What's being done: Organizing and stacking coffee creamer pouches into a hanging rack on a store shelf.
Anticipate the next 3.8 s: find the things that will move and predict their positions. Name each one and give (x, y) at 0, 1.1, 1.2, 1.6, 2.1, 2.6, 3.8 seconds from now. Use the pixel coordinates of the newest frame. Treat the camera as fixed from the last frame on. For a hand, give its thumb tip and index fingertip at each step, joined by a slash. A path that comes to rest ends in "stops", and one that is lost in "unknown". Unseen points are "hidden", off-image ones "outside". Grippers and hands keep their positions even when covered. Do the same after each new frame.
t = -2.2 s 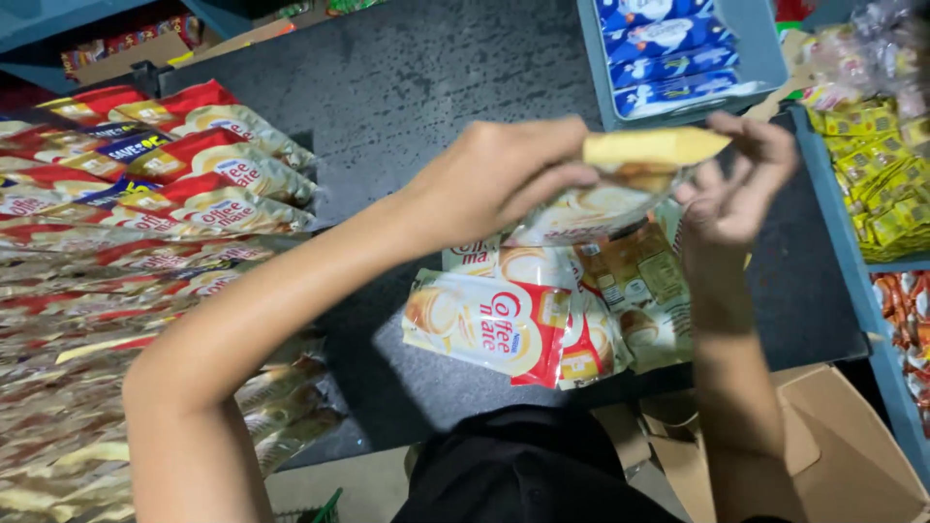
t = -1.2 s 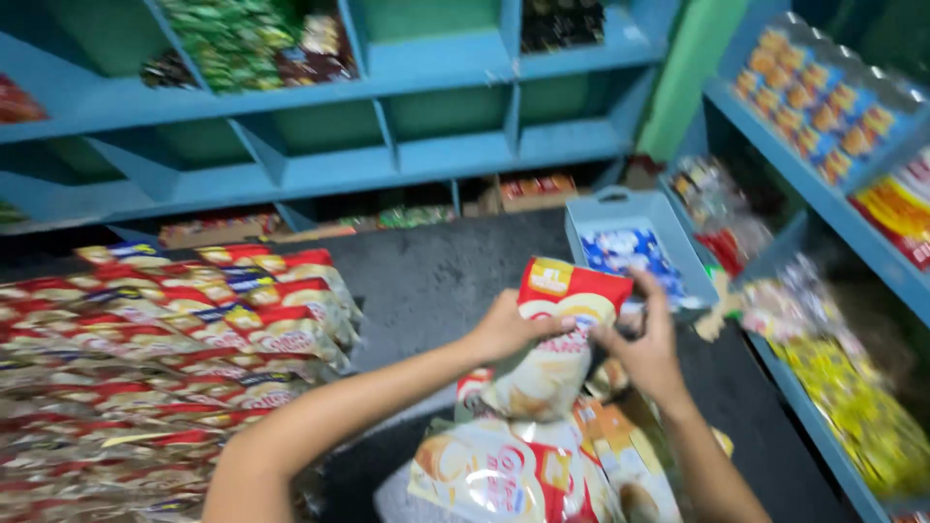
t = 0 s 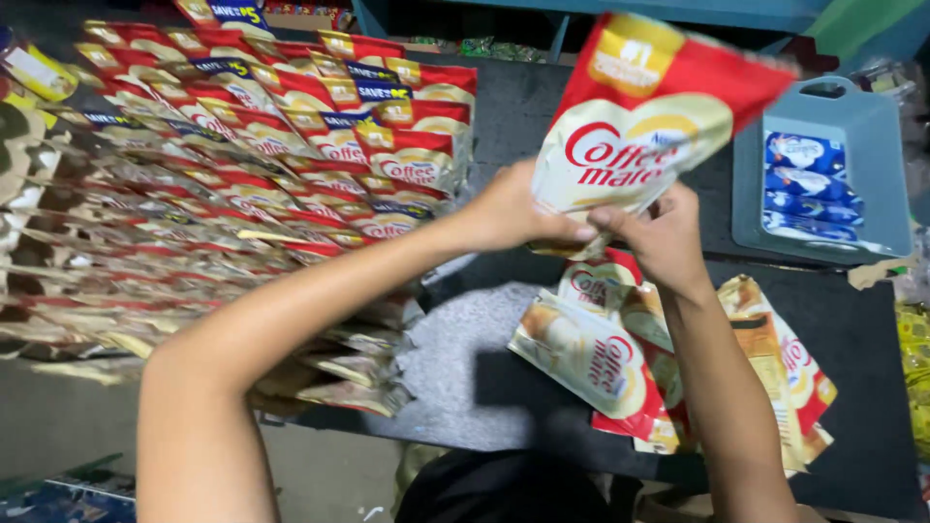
red and cream Coffee mate pouch: (639, 131) (432, 53) (433, 56) (433, 47) (476, 49) stops
red and cream Coffee mate pouch: (589, 360) (589, 360) (589, 360) (589, 360) (589, 360) (610, 368) (710, 386)
left hand: (595, 216)/(598, 157) (415, 52)/(415, 41) (409, 52)/(413, 43) (413, 17)/(395, 24) (627, 235)/(642, 226) (566, 357)/(548, 344) (691, 379)/(709, 366)
right hand: (591, 222)/(599, 183) (471, 104)/(461, 95) (473, 108)/(467, 101) (468, 94)/(454, 70) (742, 126)/(764, 111) (764, 348)/(777, 315) (747, 386)/(778, 373)

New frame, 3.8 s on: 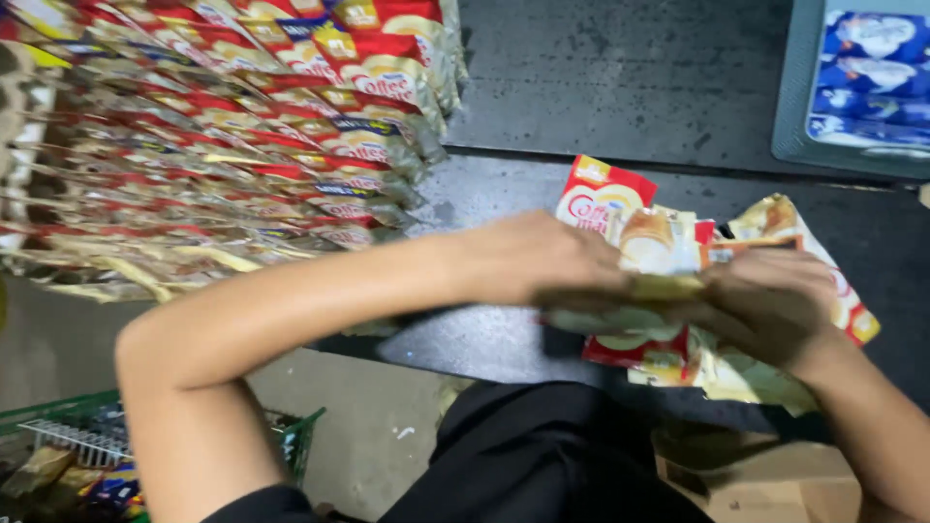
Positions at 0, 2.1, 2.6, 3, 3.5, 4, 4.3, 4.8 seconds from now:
red and cream Coffee mate pouch: (639, 308) outside outside outside outside hidden hidden hidden
red and cream Coffee mate pouch: (654, 269) (654, 269) (654, 269) (654, 269) (654, 269) (654, 269) (654, 269) (617, 284)
left hand: (595, 292)/(615, 280) outside outside outside outside outside (507, 111)/(521, 104) (596, 216)/(597, 194)
right hand: (678, 309)/(712, 297) outside outside outside outside unknown

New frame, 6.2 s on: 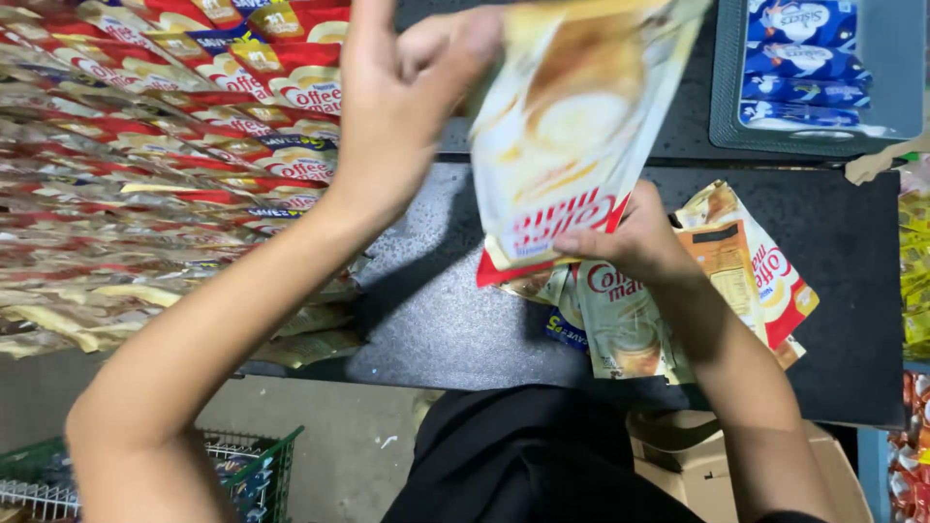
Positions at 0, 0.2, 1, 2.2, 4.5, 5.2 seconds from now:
red and cream Coffee mate pouch: (574, 131) (624, 108) (543, 245) (495, 141) hidden hidden
left hand: (525, 75)/(503, 70) (542, 214)/(540, 177) (534, 256)/(529, 253) (466, 125)/(457, 94) (344, 44)/(348, 30) (679, 244)/(679, 214)
right hand: (561, 249)/(549, 189) (572, 208)/(566, 177) (547, 285)/(549, 196) (518, 144)/(527, 111) unknown

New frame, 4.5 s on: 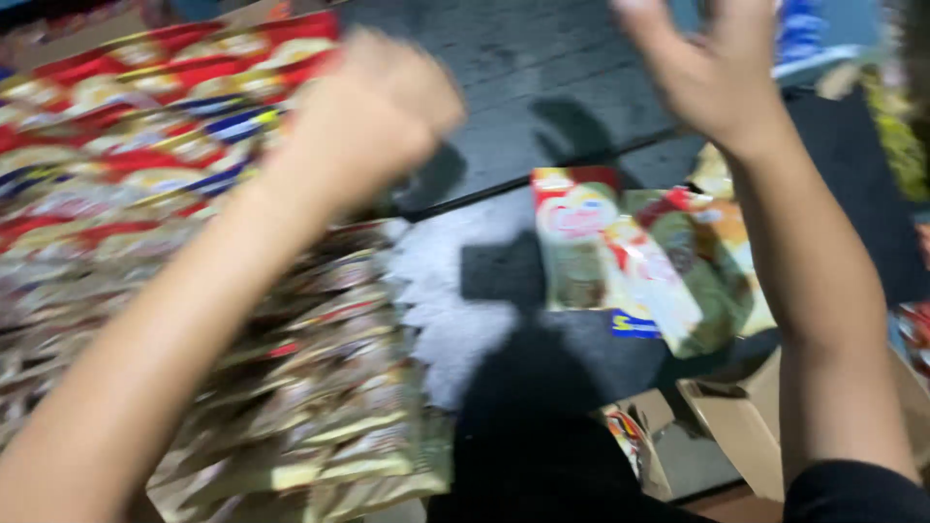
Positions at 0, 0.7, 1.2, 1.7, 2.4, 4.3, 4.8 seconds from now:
Coffee mate pouch with blue promo label: (727, 269) (770, 258) (878, 298) (760, 238) (649, 295) (682, 359) (492, 372)
left hand: (428, 132)/(433, 118) (731, 226)/(721, 199) (879, 333)/(881, 292) (725, 277)/(736, 259) (661, 313)/(631, 270) (682, 407)/(675, 388) (362, 400)/(360, 357)

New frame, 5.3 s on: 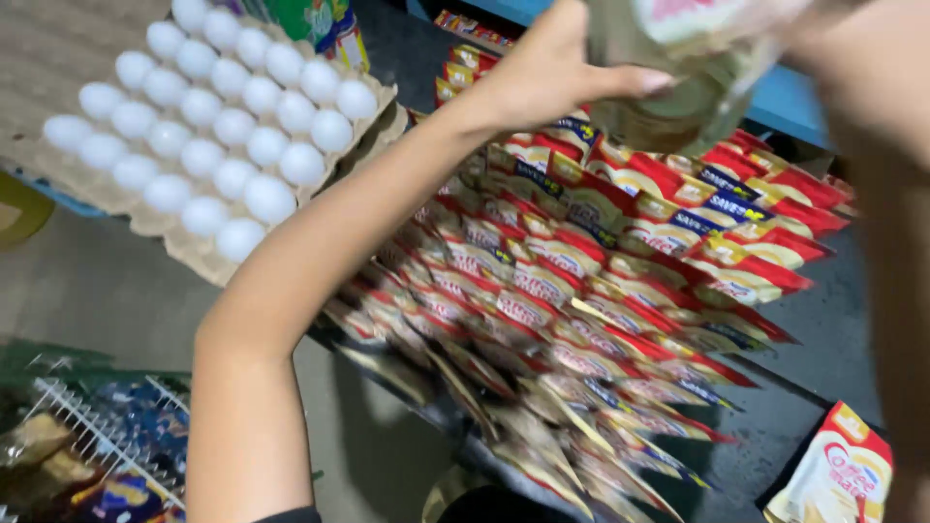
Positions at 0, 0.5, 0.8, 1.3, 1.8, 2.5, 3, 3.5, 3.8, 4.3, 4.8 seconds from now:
Coffee mate pouch with blue promo label: (683, 51) (639, 10) (639, 12) outside (556, 63) (559, 49) hidden hidden hidden hidden hidden
left hand: (663, 88)/(664, 30) (620, 74)/(624, 17) outside outside (520, 29)/(523, 26) (550, 38)/(566, 22) (542, 420)/(582, 401) unknown
right hand: (704, 71)/(726, 10) (631, 55)/outside (625, 46)/outside outside (586, 66)/(591, 58) (587, 46)/(598, 10) (742, 424)/(744, 405) outside outside outside outside

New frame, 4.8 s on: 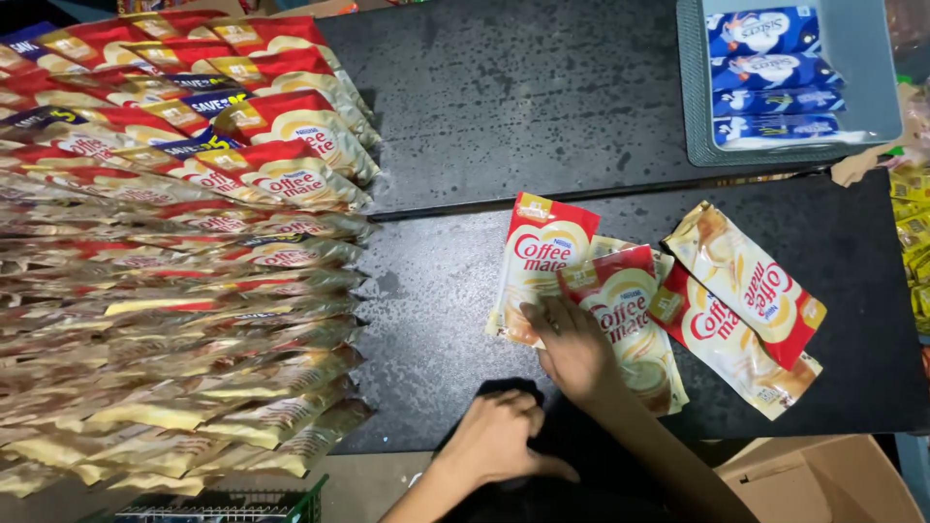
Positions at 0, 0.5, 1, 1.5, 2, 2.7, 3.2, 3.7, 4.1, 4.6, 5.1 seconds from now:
red and cream Coffee mate pouch: (541, 266) (541, 266) (510, 293) (503, 299) (516, 315) (510, 324) (516, 330) (536, 320) (536, 330) (467, 258) outside
left hand: (567, 467)/(526, 431) (522, 395)/(520, 391) (501, 357)/(489, 365) (497, 341)/(488, 349) (476, 346)/(466, 358) (469, 382)/(465, 388) (488, 304)/(465, 277) (501, 345)/(502, 303) (504, 361)/(503, 333) (390, 242)/(393, 233) outside
right hand: (545, 351)/(529, 304) (546, 340)/(528, 308) (546, 346)/(530, 328) (568, 317)/(560, 277) (584, 312)/(585, 295) (552, 378)/(548, 368) (532, 347)/(549, 285) (547, 320)/(544, 309) (526, 371)/(518, 327) (439, 300)/(441, 258) (342, 7)/outside

